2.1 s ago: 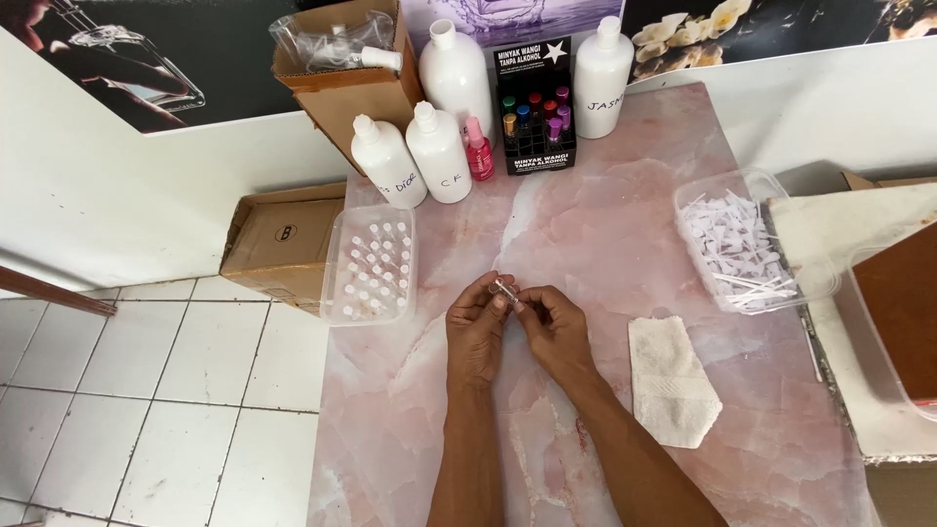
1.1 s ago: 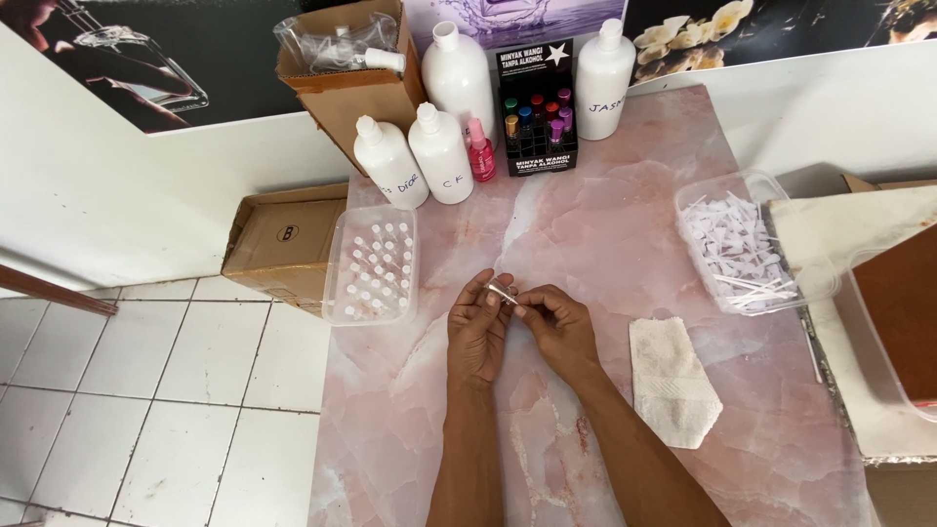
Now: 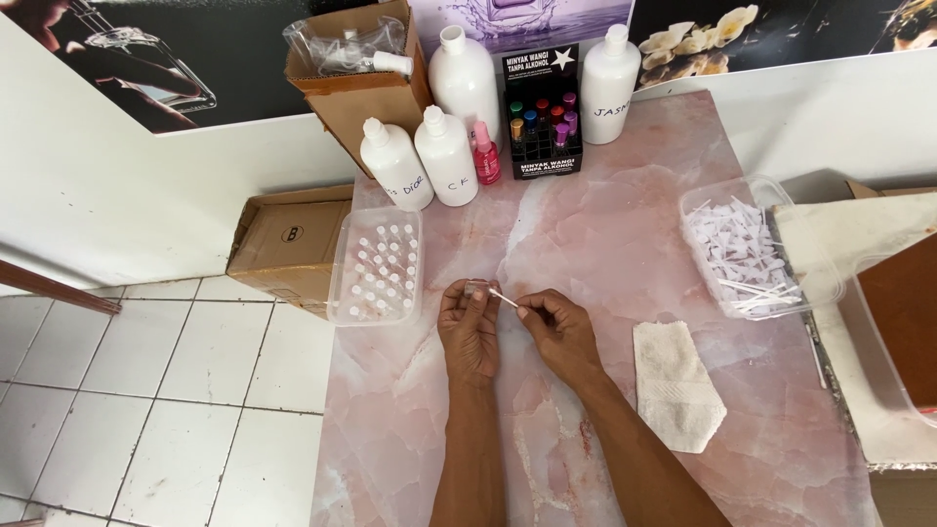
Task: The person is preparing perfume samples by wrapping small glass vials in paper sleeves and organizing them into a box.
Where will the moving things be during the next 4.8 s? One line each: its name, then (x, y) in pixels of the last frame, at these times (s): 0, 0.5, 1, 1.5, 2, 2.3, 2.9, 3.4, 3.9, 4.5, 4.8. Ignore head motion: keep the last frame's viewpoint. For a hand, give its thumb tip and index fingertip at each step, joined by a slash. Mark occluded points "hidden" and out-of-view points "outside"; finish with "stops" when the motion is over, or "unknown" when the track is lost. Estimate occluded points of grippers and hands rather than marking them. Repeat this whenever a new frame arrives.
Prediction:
small clear glass vial: (479, 290) (501, 288) (571, 316) (687, 331) (583, 319) (547, 317) (539, 309) (532, 303) (526, 302) stops
white cotton swab: (508, 300) (530, 297) (637, 326) (735, 351) (740, 359) stops
white wiping cloth: (676, 386) (676, 386) (676, 386) (676, 386) (648, 378) (609, 356) (545, 321) (569, 397) (566, 397) (562, 377) (562, 377)
left hand: (481, 289)/(467, 282) (515, 293)/(495, 283) (587, 320)/(585, 305) (716, 335)/(704, 320) (608, 322)/(591, 301) (569, 318)/(551, 303) (543, 307)/(537, 287) (539, 306)/(528, 293) (528, 325)/(510, 281) (720, 259)/(726, 255) (687, 280)/(700, 265)
right hand: (523, 307)/(514, 308) (537, 308)/(532, 307) (645, 338)/(645, 331) (745, 368)/(747, 363) (643, 364)/(641, 351) (604, 315)/(607, 307) (551, 313)/(544, 290) (564, 345)/(556, 348) (547, 311)/(533, 302) (738, 265)/(730, 256) (726, 279)/(714, 269)

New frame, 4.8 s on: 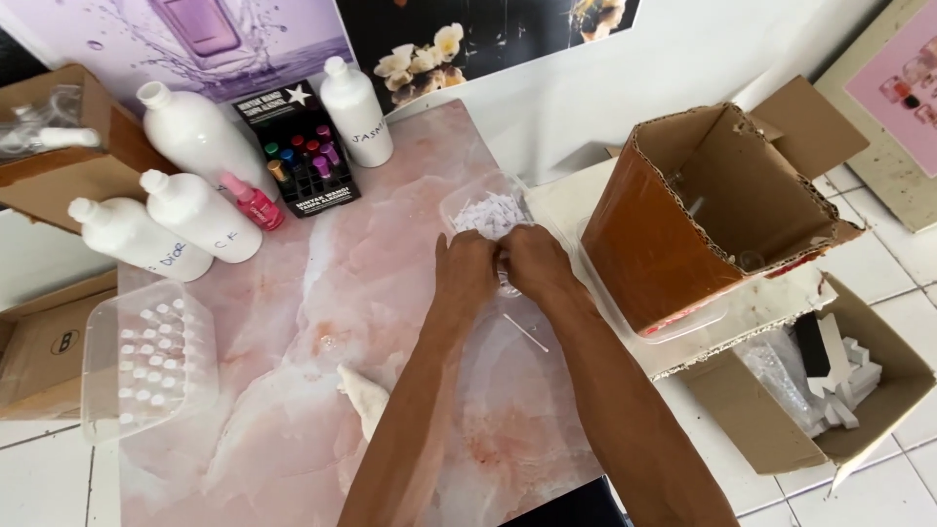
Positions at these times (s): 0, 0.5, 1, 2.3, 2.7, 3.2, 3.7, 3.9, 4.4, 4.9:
small white vial stopper: hidden hidden (492, 236) (301, 338) (301, 339) (314, 338) stops
left hand: (486, 275)/(493, 259) (498, 277)/(504, 260) (488, 242)/(497, 229) (309, 342)/(296, 323) (309, 342)/(296, 326) (325, 342)/(313, 325) (328, 339)/(320, 325) (324, 340)/(315, 326) (313, 343)/(317, 332) (315, 342)/(320, 331)
right hand: (510, 267)/(501, 260) (523, 265)/(513, 267) (507, 235)/(491, 225) (335, 352)/(324, 336) (336, 355)/(321, 338) (333, 352)/(316, 337) (327, 346)/(319, 333) (333, 349)/(328, 326) (345, 336)/(335, 320) (344, 339)/(336, 320)

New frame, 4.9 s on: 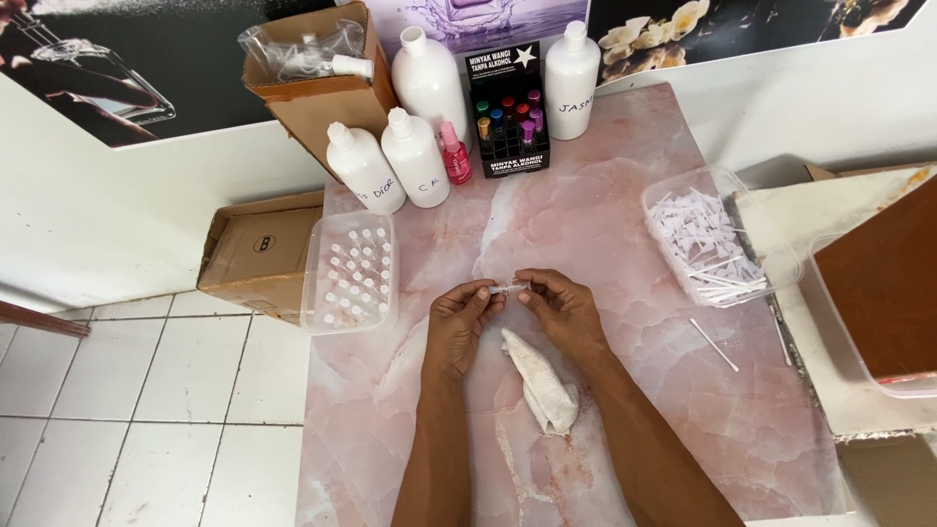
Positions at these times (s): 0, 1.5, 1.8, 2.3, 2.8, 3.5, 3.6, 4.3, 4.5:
left hand: (488, 290)/(493, 281) (495, 297)/(502, 289) (496, 302)/(502, 295) (500, 306)/(503, 301) (490, 285)/(494, 276) (485, 281)/(484, 268) (484, 280)/(482, 268) stops
right hand: (520, 294)/(517, 274) (518, 300)/(510, 286) (513, 302)/(505, 290) (512, 305)/(504, 295) (502, 293)/(502, 275) (501, 291)/(498, 270) (499, 294)/(498, 273) (495, 293)/(503, 270) (491, 295)/(497, 270)

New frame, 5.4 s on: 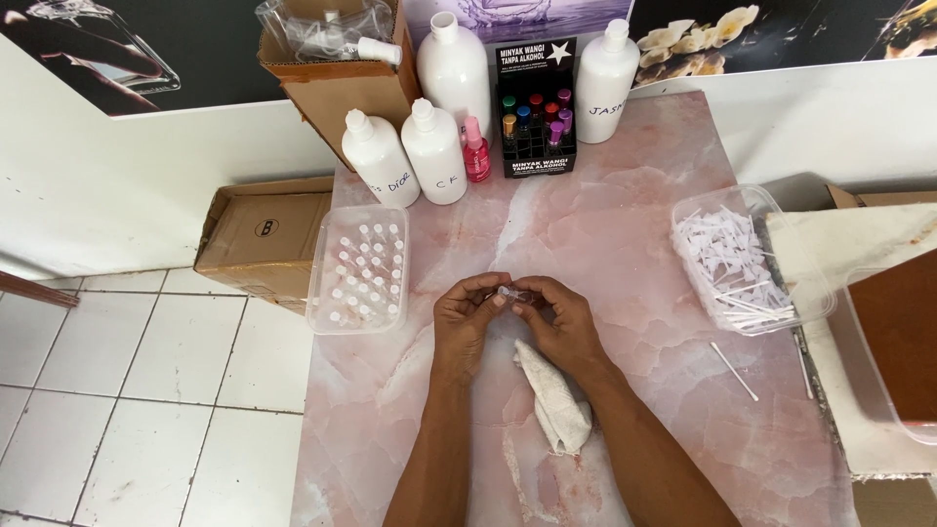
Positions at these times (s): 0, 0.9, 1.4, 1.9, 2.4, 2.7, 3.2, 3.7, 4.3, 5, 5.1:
small clear glass vial: (517, 294) (524, 298) hidden hidden hidden hidden (340, 319) (334, 314) (343, 321) hidden hidden
small white vial stopper: (504, 290) (517, 295) hidden hidden hidden hidden (337, 315) (331, 310) (341, 317) hidden hidden
left hand: (509, 297)/(499, 279) (522, 306)/(511, 271) (528, 302)/(508, 276) (527, 305)/(529, 293) (392, 300)/(389, 292) (334, 302)/(332, 295) (330, 320)/(331, 315) (323, 318)/(325, 311) (316, 298)/(316, 289) (339, 251)/(342, 238) (338, 250)/(342, 235)
right hand: (513, 304)/(512, 283) (512, 304)/(515, 281) (518, 303)/(516, 291) (533, 302)/(529, 287) (380, 298)/(364, 296) (334, 297)/(321, 302) (362, 307)/(353, 311) (365, 311)/(361, 316) (398, 241)/(390, 243) (373, 229)/(363, 229) (365, 227)/(355, 229)

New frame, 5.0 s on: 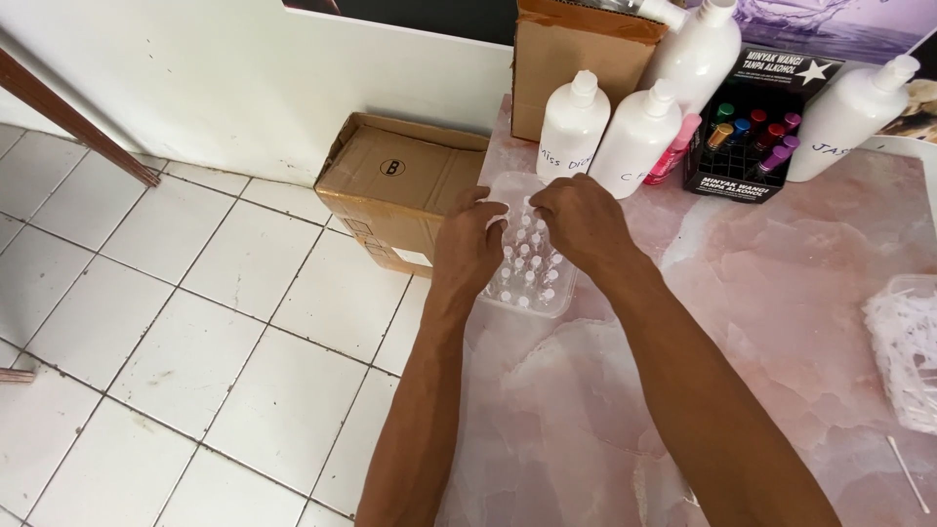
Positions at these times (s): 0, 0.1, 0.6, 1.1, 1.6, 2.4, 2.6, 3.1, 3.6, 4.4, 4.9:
left hand: (499, 223)/(505, 210) (498, 222)/(506, 207) (485, 227)/(503, 207) (486, 227)/(504, 212) (495, 227)/(507, 214) (502, 224)/(497, 215) (508, 219)/(500, 211) (509, 237)/(499, 226) (502, 244)/(494, 233) (498, 237)/(497, 222) (489, 233)/(497, 224)
right hand: (547, 211)/(533, 207) (537, 206)/(523, 204) (516, 210)/(506, 205) (517, 205)/(506, 198) (544, 206)/(530, 204) (534, 223)/(526, 219) (532, 220)/(523, 214) (550, 236)/(536, 233) (550, 225)/(538, 225) (560, 234)/(547, 232) (537, 247)/(526, 245)

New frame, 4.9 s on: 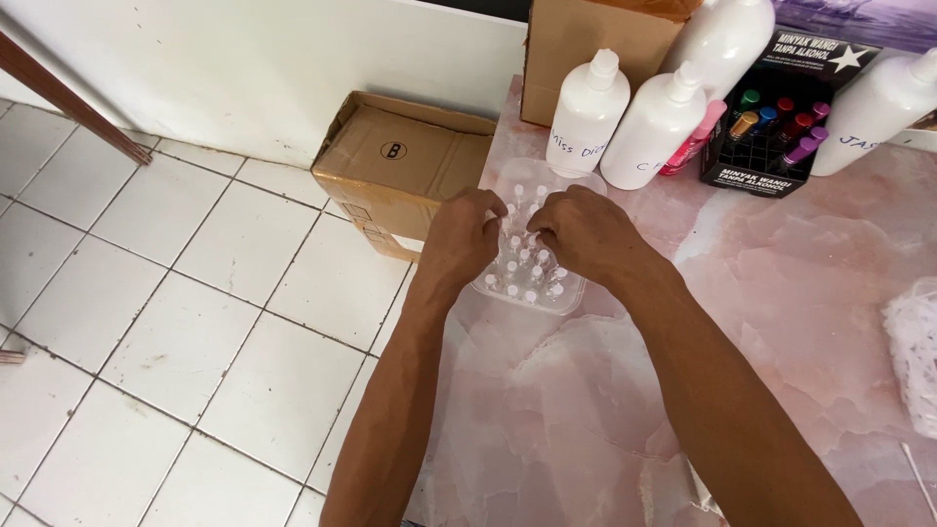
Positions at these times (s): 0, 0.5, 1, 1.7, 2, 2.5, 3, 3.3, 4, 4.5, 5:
left hand: (495, 222)/(503, 213) (499, 236)/(505, 225) (497, 251)/(503, 237) (492, 255)/(500, 240) (490, 250)/(501, 234) (497, 257)/(505, 230) (491, 254)/(504, 230) (509, 276)/(517, 251) (506, 261)/(513, 245) (496, 256)/(509, 240) (492, 254)/(508, 241)
right hand: (545, 239)/(534, 236) (541, 244)/(532, 237) (525, 246)/(516, 243) (516, 239)/(518, 240) (521, 238)/(515, 236) (551, 259)/(537, 251) (551, 257)/(538, 245) (544, 270)/(531, 263) (537, 271)/(527, 261) (533, 299)/(522, 289) (528, 279)/(517, 274)

